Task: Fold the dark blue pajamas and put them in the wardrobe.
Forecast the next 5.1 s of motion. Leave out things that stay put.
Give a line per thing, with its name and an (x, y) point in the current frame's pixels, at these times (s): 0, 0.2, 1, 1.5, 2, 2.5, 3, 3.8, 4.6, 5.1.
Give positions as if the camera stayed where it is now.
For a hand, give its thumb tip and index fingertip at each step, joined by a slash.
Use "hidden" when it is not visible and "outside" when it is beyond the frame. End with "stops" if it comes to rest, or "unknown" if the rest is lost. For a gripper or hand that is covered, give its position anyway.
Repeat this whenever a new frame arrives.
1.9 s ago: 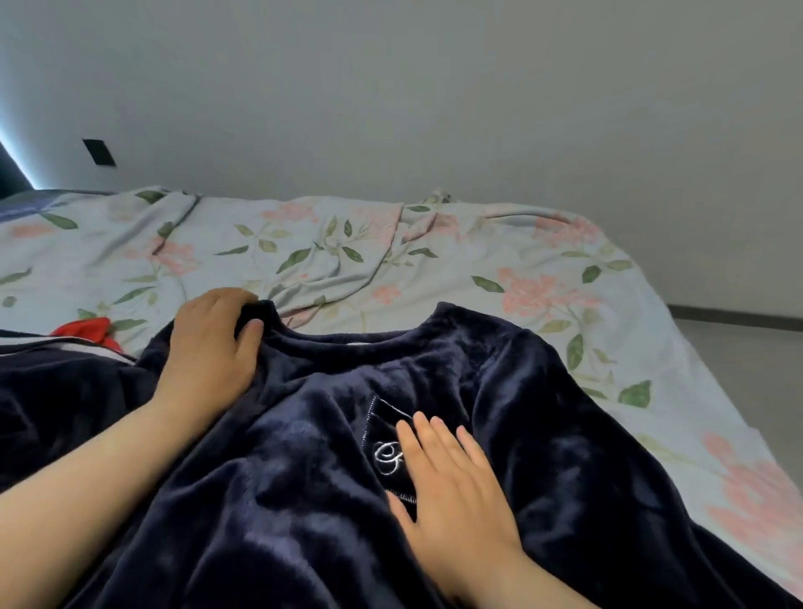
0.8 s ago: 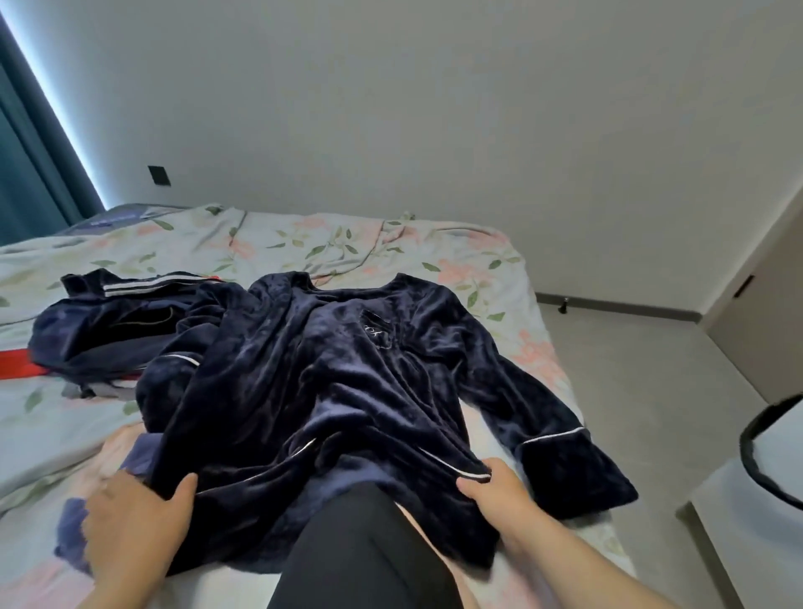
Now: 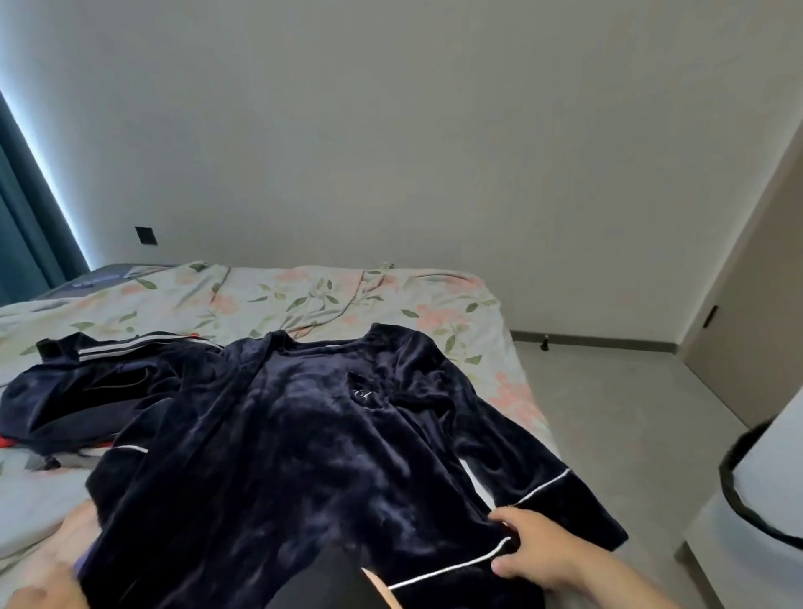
dark blue velvet pajama top: (307, 465) (329, 457) (348, 423) (353, 417) (330, 430) (302, 449) (306, 452) (314, 416) (317, 419) (337, 423)
right hand: (493, 568)/(482, 520) (522, 473)/(518, 467) (517, 379)/(514, 384) (525, 423)/(513, 418) (438, 460)/(415, 426) (440, 527)/(467, 524) (474, 519)/(485, 517) (436, 409)/(421, 414) (439, 381)/(430, 382) (458, 387)/(451, 374)

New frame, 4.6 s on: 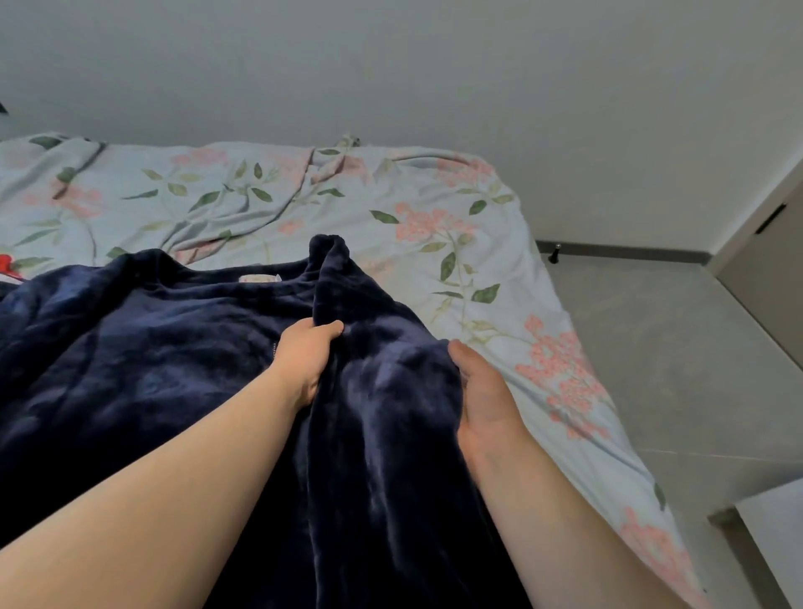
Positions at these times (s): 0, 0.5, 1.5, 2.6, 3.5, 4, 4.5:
dark blue velvet pajama top: (207, 421) (260, 407) (146, 572) (97, 493) (117, 492) outside outside
left hand: (343, 326)/(348, 323) (353, 293)/(366, 291) outside outside outside unknown
right hand: (434, 344)/(416, 342) (462, 340)/(451, 320) outside outside outside outside outside

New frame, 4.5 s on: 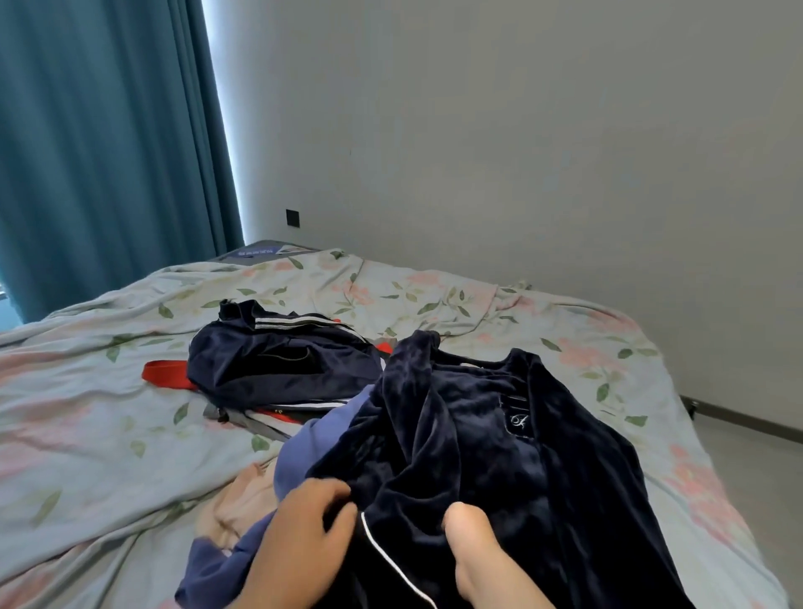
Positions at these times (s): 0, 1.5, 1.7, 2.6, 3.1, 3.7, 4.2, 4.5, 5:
dark blue velvet pajama top: (470, 490) (486, 517) (479, 504) (486, 482) (458, 462) (463, 468) (469, 504) (471, 522) (473, 544)
left hand: (358, 503)/(362, 497) (384, 588)/(404, 567) (355, 550)/(365, 541) (407, 409)/(416, 412) (416, 403)/(401, 400) (380, 379)/(400, 392) (424, 492)/(435, 481) (368, 428)/(376, 423) outside
right hand: (443, 527)/(431, 523) (409, 486)/(390, 511) (435, 497)/(422, 503) (614, 573)/(615, 602) (452, 421)/(455, 424) (453, 426)/(443, 430) (423, 487)/(429, 492) (404, 516)/(397, 522) (373, 543)/(367, 537)

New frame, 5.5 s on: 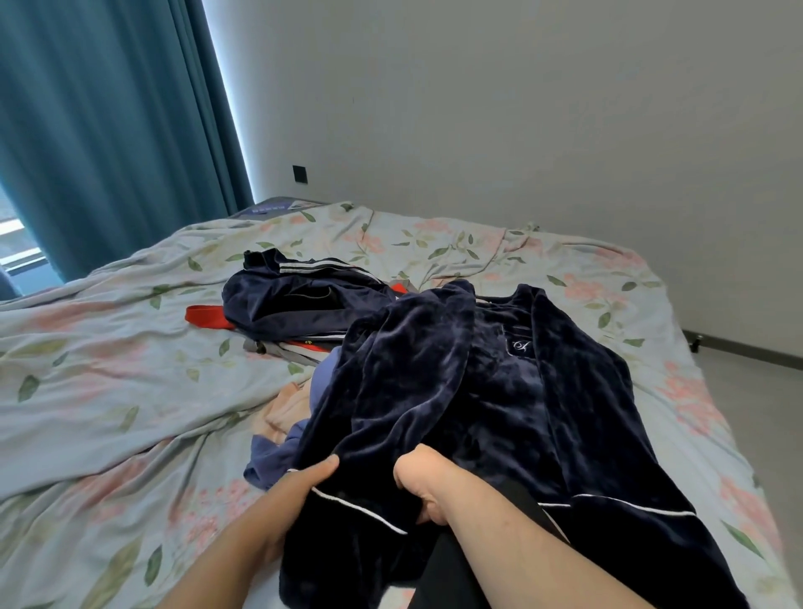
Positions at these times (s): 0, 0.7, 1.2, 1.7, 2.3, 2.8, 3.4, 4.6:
dark blue velvet pajama top: (477, 433) (476, 423) (474, 423) (478, 424) (541, 414) (607, 435) (602, 449) (676, 534)
left hand: (342, 470)/(342, 468) (370, 327)/(379, 310) (352, 385)/(341, 387) (389, 374)/(381, 355) (456, 307)/(456, 310) (640, 420)/(631, 422) (544, 491)/(508, 487) (547, 606)/(566, 517)
right hand: (404, 484)/(389, 472) (405, 452)/(409, 447) (281, 524)/(320, 495) (290, 498)/(344, 485) (505, 427)/(516, 424) (701, 523)/(716, 522) (686, 508)/(681, 530) outside

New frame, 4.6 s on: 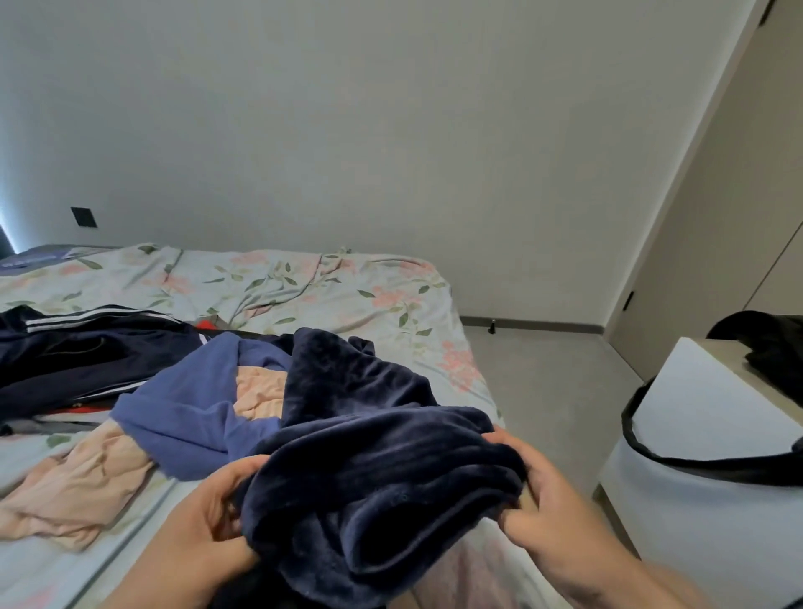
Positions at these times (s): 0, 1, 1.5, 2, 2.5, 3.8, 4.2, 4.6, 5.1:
dark blue velvet pajama top: (370, 458) (389, 432) (369, 420) (372, 419) (369, 429) (433, 390) (441, 368) (510, 294) (601, 195)
left hand: (281, 558)/(293, 477) (306, 361)/(308, 380) (295, 342)/(297, 358) (365, 412)/(357, 370) (366, 418)/(353, 381) (412, 363)/(401, 366) (416, 344)/(406, 347) (478, 266)/(467, 275) (563, 164)/(536, 191)
right hand: (490, 515)/(464, 455) (468, 358)/(457, 357) (425, 344)/(427, 350) (390, 399)/(396, 369) (381, 404)/(392, 376) (460, 376)/(454, 370) (463, 352)/(456, 348) (533, 273)/(517, 279) (624, 171)/(603, 189)

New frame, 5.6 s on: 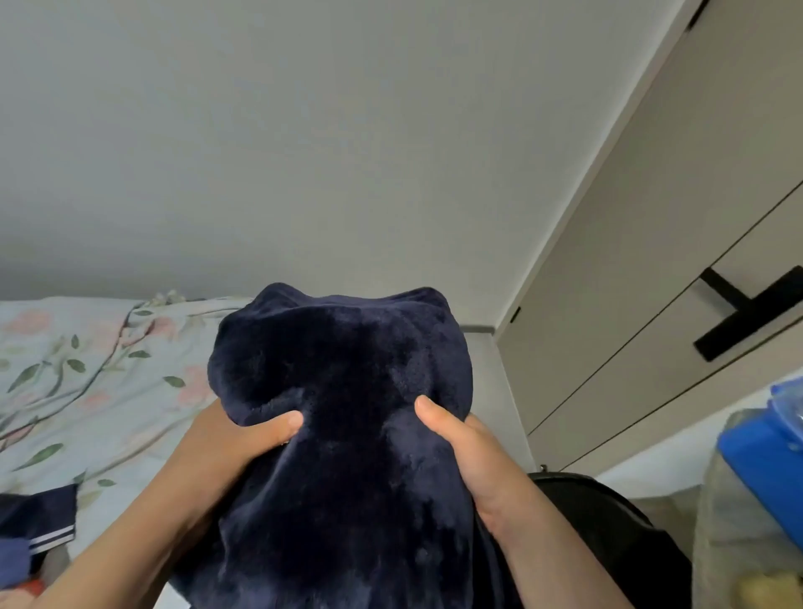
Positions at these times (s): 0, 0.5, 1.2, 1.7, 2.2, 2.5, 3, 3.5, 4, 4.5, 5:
dark blue velvet pajama top: (351, 452) (439, 345) (563, 350) (546, 418) (486, 571) outside hidden hidden hidden hidden hidden
left hand: (302, 418)/(299, 378) (417, 316)/(413, 290) (555, 327)/(564, 314) (545, 385)/(548, 377) (529, 527)/(554, 563) outside unknown
right hand: (408, 398)/(395, 394) (507, 327)/(495, 321) (619, 373)/(620, 382) (602, 450)/(615, 461) outside outside unknown

